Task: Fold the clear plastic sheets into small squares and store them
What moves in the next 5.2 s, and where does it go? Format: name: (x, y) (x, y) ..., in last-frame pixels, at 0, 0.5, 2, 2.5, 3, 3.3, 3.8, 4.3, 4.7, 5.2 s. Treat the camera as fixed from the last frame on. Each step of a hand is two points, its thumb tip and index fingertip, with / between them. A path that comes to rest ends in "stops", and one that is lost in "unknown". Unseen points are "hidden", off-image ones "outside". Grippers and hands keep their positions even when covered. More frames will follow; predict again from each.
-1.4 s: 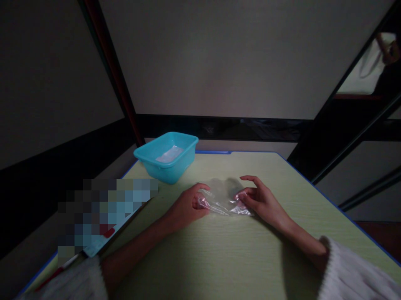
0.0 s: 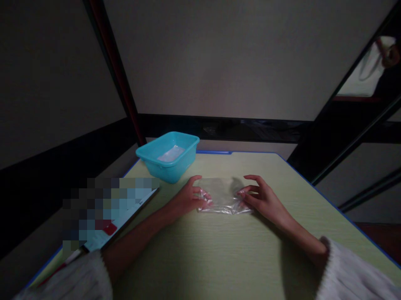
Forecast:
clear plastic sheet: (222, 196) (221, 197) (221, 198) (221, 198) (221, 196) (223, 193) (239, 216) (226, 224) stops
left hand: (208, 205)/(203, 180) (201, 206)/(194, 180) (214, 236)/(219, 203) (210, 229)/(216, 205) (210, 224)/(214, 207) (204, 206)/(210, 204) (210, 195)/(206, 201) (207, 192)/(199, 200) (207, 191)/(199, 198) (207, 191)/(198, 197)
right hand: (239, 192)/(243, 180) (241, 206)/(245, 184) (233, 234)/(223, 199) (241, 220)/(231, 209) (244, 211)/(235, 214) (245, 197)/(241, 201) (251, 189)/(252, 194) (238, 196)/(241, 204) (239, 193)/(244, 203) (240, 193)/(243, 201)

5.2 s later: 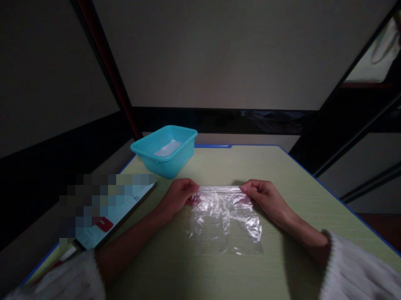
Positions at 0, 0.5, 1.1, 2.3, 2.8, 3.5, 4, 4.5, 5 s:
clear plastic sheet: (226, 217) (226, 216) (223, 216) (223, 217) (222, 217) (223, 217) (220, 217) (204, 222) (199, 218)
left hand: (205, 186)/(196, 192) (201, 188)/(199, 193) (205, 198)/(210, 184) (215, 212)/(218, 189) (202, 203)/(207, 181) (198, 198)/(205, 185) (198, 194)/(204, 183) (196, 188)/(201, 177) (194, 184)/(199, 174)
right hand: (239, 187)/(243, 195) (239, 187)/(242, 193) (234, 200)/(225, 185) (225, 211)/(220, 195) (238, 205)/(232, 196) (242, 201)/(234, 192) (243, 200)/(236, 195) (238, 222)/(229, 215) (232, 212)/(222, 200)

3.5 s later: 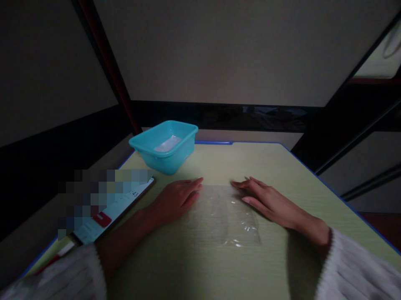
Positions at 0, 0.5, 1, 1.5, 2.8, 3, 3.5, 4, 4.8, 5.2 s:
clear plastic sheet: (222, 214) (220, 215) (204, 219) (199, 216) (219, 202) (219, 201) (220, 200) (219, 201) (218, 201) (218, 196)
left hand: (198, 195)/(205, 182) (198, 191)/(204, 180) (196, 185)/(201, 174) (194, 181)/(199, 170) (199, 195)/(207, 194) (199, 198)/(206, 199) (193, 201)/(206, 198) (193, 199)/(205, 199) (191, 199)/(205, 196) (194, 196)/(204, 195)
right hand: (242, 199)/(234, 190) (244, 197)/(236, 192) (238, 220)/(229, 213) (232, 209)/(222, 198) (251, 236)/(238, 211) (253, 231)/(238, 216) (256, 223)/(239, 221) (252, 225)/(240, 224) (249, 215)/(237, 212) (248, 203)/(244, 209)

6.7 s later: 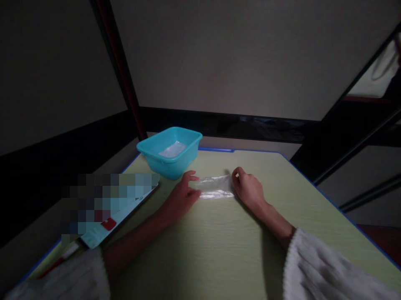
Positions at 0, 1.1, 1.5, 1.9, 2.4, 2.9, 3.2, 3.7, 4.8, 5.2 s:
left hand: (198, 191)/(197, 176) (199, 197)/(201, 174) (198, 201)/(203, 176) (192, 189)/(196, 174) (209, 200)/(214, 186) (219, 207)/(215, 188) (219, 209)/(214, 189) (213, 209)/(215, 191) (217, 225)/(227, 201) (219, 228)/(229, 204)
right hand: (236, 178)/(233, 178) (225, 199)/(223, 181) (223, 202)/(220, 184) (221, 212)/(214, 191) (212, 221)/(218, 189) (214, 217)/(220, 190) (219, 218)/(219, 190) (250, 198)/(227, 185) (251, 211)/(234, 212) (248, 213)/(230, 213)

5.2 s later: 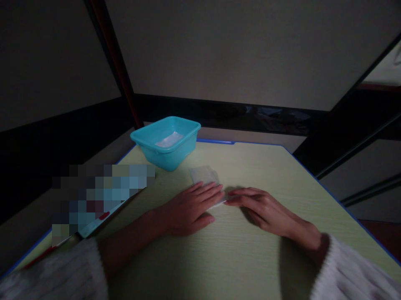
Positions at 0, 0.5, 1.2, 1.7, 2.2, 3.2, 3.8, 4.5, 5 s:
left hand: (214, 220)/(226, 196) (215, 225)/(226, 201) (211, 229)/(223, 201) (211, 231)/(223, 201) (205, 210)/(212, 188) (206, 204)/(206, 180) (205, 200)/(206, 181) (203, 199)/(216, 191) (203, 200)/(216, 191)
right hand: (246, 205)/(226, 205) (245, 206)/(226, 208) (245, 205)/(227, 208) (245, 204)/(227, 206) (244, 204)/(227, 207) (242, 204)/(227, 208) (238, 208)/(225, 210) (217, 238)/(206, 216) (214, 240)/(204, 215)

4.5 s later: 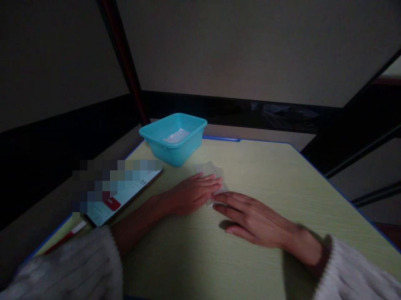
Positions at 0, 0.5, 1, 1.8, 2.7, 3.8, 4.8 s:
left hand: (210, 194)/(222, 187) (210, 195)/(222, 187) (209, 195)/(222, 186) (210, 196)/(222, 187) (210, 197)/(223, 187) (202, 185)/(205, 170) (215, 206)/(223, 187)
right hand: (224, 232)/(213, 210) (221, 233)/(211, 210) (225, 229)/(216, 207) (222, 232)/(212, 205) (224, 239)/(209, 215) (226, 232)/(211, 211) (229, 200)/(226, 187)

